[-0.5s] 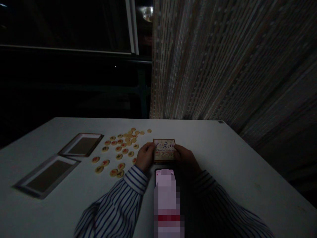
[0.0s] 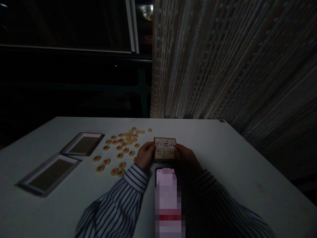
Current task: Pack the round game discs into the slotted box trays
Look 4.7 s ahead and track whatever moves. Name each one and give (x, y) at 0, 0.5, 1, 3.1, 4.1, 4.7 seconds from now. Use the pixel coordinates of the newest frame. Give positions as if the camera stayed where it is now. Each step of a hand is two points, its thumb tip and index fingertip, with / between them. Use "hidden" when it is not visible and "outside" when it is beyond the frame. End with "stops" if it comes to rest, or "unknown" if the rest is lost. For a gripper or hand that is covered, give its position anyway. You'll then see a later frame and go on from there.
closed tan Chinese chess box: (165, 149) (165, 148) (165, 148) (162, 146) (166, 141) (183, 137)
left hand: (156, 145)/(156, 144) (158, 148)/(155, 143) (161, 149)/(155, 142) (152, 141)/(154, 143) (157, 140)/(159, 138) (174, 135)/(177, 135)
right hand: (177, 151)/(172, 146) (177, 151)/(172, 147) (177, 151)/(173, 146) (172, 145)/(166, 148) (179, 142)/(174, 143) (195, 135)/(193, 134)

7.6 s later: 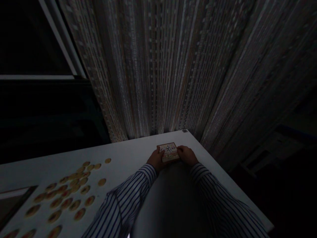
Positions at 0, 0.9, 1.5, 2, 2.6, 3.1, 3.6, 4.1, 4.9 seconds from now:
left hand: (170, 164)/(164, 150) (164, 167)/(160, 152) (163, 165)/(164, 157) (166, 163)/(164, 153) (167, 162)/(166, 155) (168, 163)/(166, 155) (166, 163)/(162, 147) (166, 166)/(161, 148) (163, 167)/(162, 153)
right hand: (178, 149)/(176, 149) (177, 162)/(176, 151) (177, 162)/(176, 151) (177, 162)/(176, 152) (174, 156)/(174, 148) (170, 152)/(168, 145) (170, 152)/(169, 144) (176, 157)/(176, 149) (177, 161)/(177, 151)

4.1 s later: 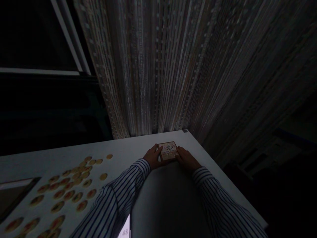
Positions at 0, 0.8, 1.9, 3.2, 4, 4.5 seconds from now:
left hand: (166, 164)/(161, 146) (163, 164)/(162, 151) (163, 164)/(162, 151) (135, 185)/(136, 170) (111, 204)/(118, 191) (103, 209)/(112, 196)
right hand: (176, 156)/(176, 148) (177, 160)/(177, 150) (177, 160)/(176, 149) (160, 180)/(159, 163) (127, 218)/(125, 194) (125, 215)/(124, 195)

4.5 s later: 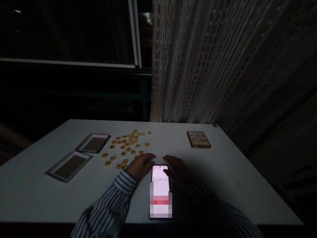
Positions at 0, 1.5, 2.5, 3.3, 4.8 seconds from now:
left hand: (153, 162)/(156, 157) (115, 168)/(119, 165) (67, 184)/(65, 181) unknown
right hand: (166, 171)/(164, 159) (149, 160)/(147, 155) (121, 161)/(121, 158) (97, 158)/(97, 156) (86, 154)/(86, 156)

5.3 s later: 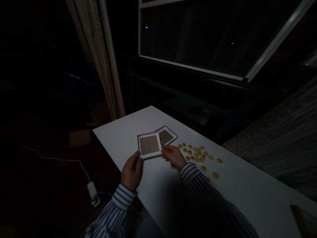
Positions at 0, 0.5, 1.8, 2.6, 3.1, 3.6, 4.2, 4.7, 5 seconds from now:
white open box tray with brown bottom: (150, 145) (149, 146) (166, 147) (179, 150) (185, 151) (191, 153) (197, 156) (206, 160) (211, 163)
left hand: (141, 160)/(138, 152) (139, 160)/(137, 152) (154, 160)/(153, 151) (167, 162)/(166, 153) (173, 163)/(171, 154) (178, 165)/(176, 156) (186, 168)/(182, 157) (193, 172)/(189, 161) (199, 176)/(194, 163)
right hand: (162, 151)/(161, 148) (162, 154)/(160, 151) (180, 160)/(178, 155) (194, 165)/(192, 159) (202, 168)/(201, 161) (208, 171)/(206, 164) (216, 176)/(213, 167) (223, 181)/(221, 173) (231, 186)/(227, 177)

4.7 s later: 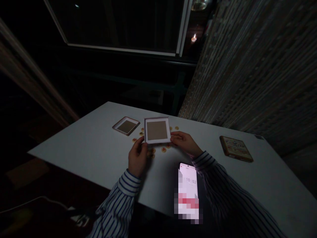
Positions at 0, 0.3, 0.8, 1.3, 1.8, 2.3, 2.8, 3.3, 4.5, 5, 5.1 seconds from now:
white open box tray with brown bottom: (158, 130) (162, 131) (167, 132) (174, 133) (182, 135) (190, 138) (193, 140) (193, 145) (191, 150) stops
left hand: (146, 143)/(144, 137) (151, 144)/(149, 137) (156, 144)/(154, 136) (163, 143)/(161, 135) (170, 142)/(170, 138) (176, 144)/(177, 139) (181, 147)/(180, 142) (181, 151)/(182, 146) (181, 155)/(184, 151) stops
right hand: (170, 140)/(170, 135) (175, 141)/(174, 136) (180, 142)/(179, 138) (186, 143)/(186, 139) (196, 147)/(194, 143) (202, 151)/(201, 146) (205, 153)/(204, 148) (204, 156)/(203, 150) (203, 159)/(200, 154) stops

